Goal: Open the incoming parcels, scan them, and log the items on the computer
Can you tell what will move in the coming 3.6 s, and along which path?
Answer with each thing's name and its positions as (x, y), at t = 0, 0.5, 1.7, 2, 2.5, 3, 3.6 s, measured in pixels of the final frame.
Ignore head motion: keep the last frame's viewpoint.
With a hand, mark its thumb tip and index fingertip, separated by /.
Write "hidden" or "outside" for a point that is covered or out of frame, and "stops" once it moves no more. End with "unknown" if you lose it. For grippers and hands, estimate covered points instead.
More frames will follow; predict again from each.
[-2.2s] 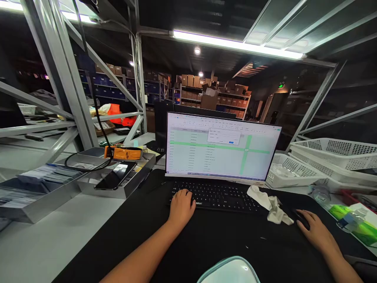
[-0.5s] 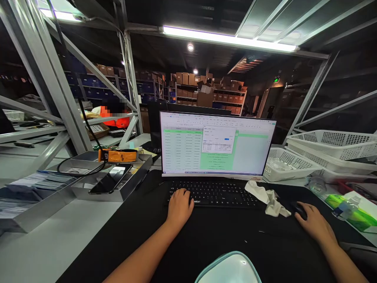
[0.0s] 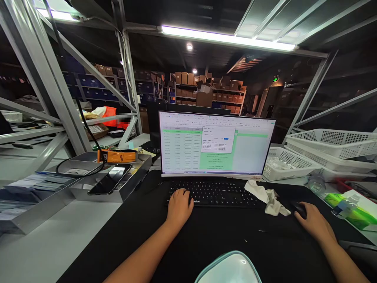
left hand: (189, 198)/(189, 194) (190, 198)/(189, 195) (190, 198)/(189, 194) (192, 201)/(189, 193) (196, 209)/(190, 193) stops

